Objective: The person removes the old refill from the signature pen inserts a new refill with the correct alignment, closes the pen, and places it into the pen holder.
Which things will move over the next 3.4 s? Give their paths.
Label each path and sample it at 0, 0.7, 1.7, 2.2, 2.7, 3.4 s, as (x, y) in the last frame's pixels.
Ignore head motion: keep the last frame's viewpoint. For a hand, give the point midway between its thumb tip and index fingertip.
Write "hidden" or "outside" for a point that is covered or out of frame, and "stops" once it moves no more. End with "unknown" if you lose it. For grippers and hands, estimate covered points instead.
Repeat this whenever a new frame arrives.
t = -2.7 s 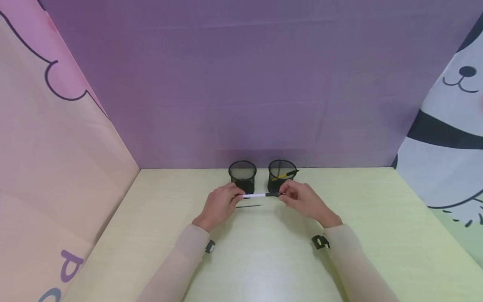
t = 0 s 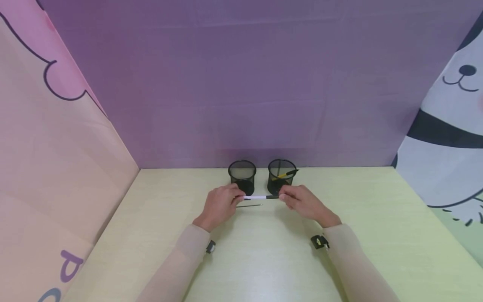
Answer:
white pen with black grip: (262, 197) (263, 196) (281, 173) (297, 164) (288, 174) (283, 178)
left hand: (245, 198) (246, 197) (231, 209) stops
right hand: (281, 199) (283, 197) (303, 173) (318, 167) (303, 171) (299, 172)

